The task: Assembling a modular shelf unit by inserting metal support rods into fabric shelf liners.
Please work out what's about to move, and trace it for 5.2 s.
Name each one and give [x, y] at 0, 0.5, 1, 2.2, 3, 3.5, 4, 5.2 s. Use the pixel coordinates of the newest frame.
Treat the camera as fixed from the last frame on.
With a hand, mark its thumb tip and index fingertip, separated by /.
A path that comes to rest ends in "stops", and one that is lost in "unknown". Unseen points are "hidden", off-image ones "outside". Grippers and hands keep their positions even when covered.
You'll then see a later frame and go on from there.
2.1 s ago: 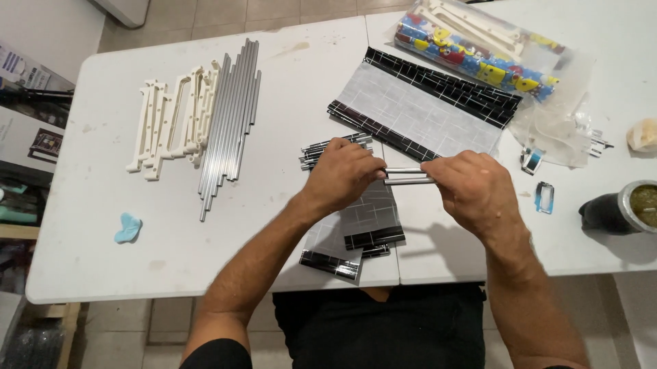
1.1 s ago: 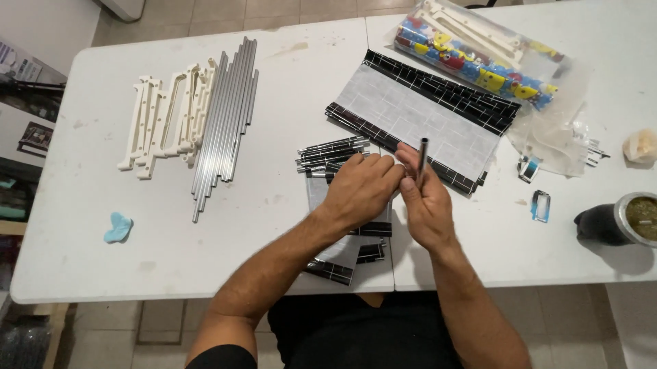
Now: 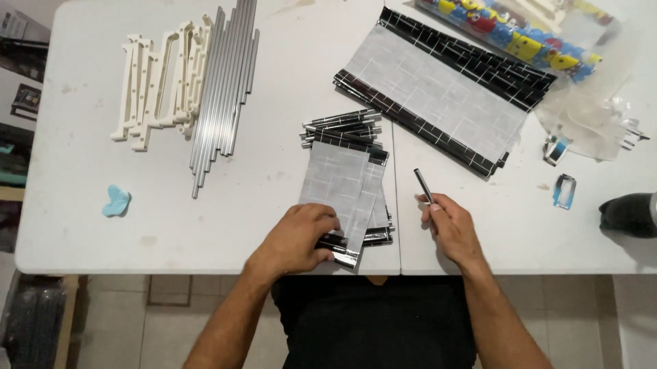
small grey fabric liner with black hems: [335, 187] [328, 181] [332, 181] [336, 187] [331, 190] [310, 184] stops
small grey fabric liner with black hems: [368, 205] [368, 205] [368, 205] [368, 205] [408, 222] [378, 219] [348, 210] [353, 218]
short metal rod: [426, 191] [376, 232] [369, 230] hidden [331, 244] hidden hidden hidden
left hand: [332, 259]/[336, 231] [326, 228]/[335, 220] [330, 224]/[339, 215] [363, 231]/[364, 227] [362, 235]/[356, 226] [319, 171]/[313, 152] [263, 85]/[256, 84] [369, 177]/[370, 176]
right hand: [435, 205]/[418, 202] [391, 243]/[382, 232] [382, 243]/[376, 233] [364, 215]/[362, 208] [447, 171]/[448, 162] [411, 159]/[413, 149] [373, 171]/[381, 153] [444, 184]/[431, 176]

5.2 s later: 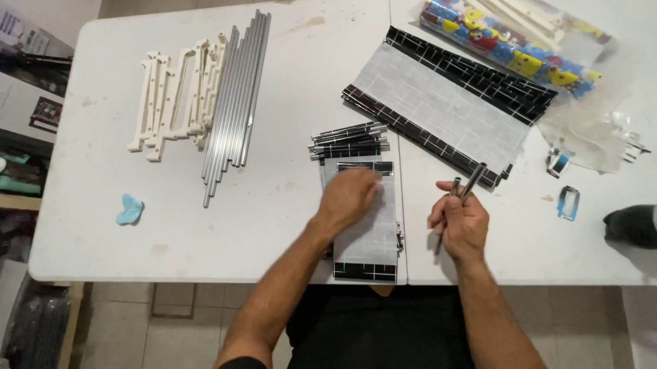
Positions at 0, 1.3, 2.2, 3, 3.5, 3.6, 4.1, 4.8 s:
small grey fabric liner with black hems: [365, 225] [352, 236] [363, 230] [356, 223] [357, 218] [357, 211] stops
short metal rod: [450, 210] [412, 181] [413, 184] [406, 174] [390, 166] [382, 156] hidden hidden
short metal rod: [469, 187] [416, 187] [419, 191] [449, 165] [408, 165] [420, 168] [431, 231] [412, 263]
left hand: [379, 187]/[380, 186] [391, 198]/[381, 174] [387, 187]/[385, 182] [371, 177]/[368, 170] [382, 171]/[382, 165] [380, 162]/[379, 155] [378, 276]/[372, 251] [374, 261]/[372, 242]
right hand: [453, 194]/[440, 187] [423, 192]/[419, 186] [430, 188]/[428, 188] [443, 173]/[443, 177] [403, 175]/[400, 166] [410, 178]/[408, 166] [444, 237]/[434, 228] [424, 279]/[414, 259]

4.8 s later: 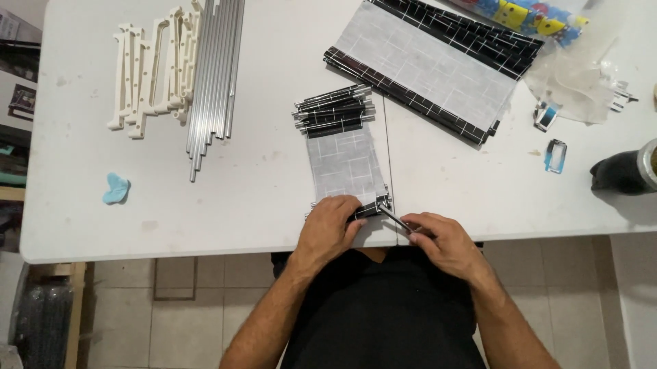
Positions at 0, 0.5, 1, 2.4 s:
small grey fabric liner with black hems: [344, 169] [343, 169] [342, 167] [344, 155]
short metal rod: [400, 221] [394, 217] [386, 208] hidden
left hand: [363, 223]/[361, 204] [368, 221]/[367, 208] [369, 212]/[364, 208] [371, 230]/[361, 176]
right hand: [412, 236]/[401, 218] [415, 223]/[400, 213] [399, 208]/[395, 189] [379, 204]/[380, 172]

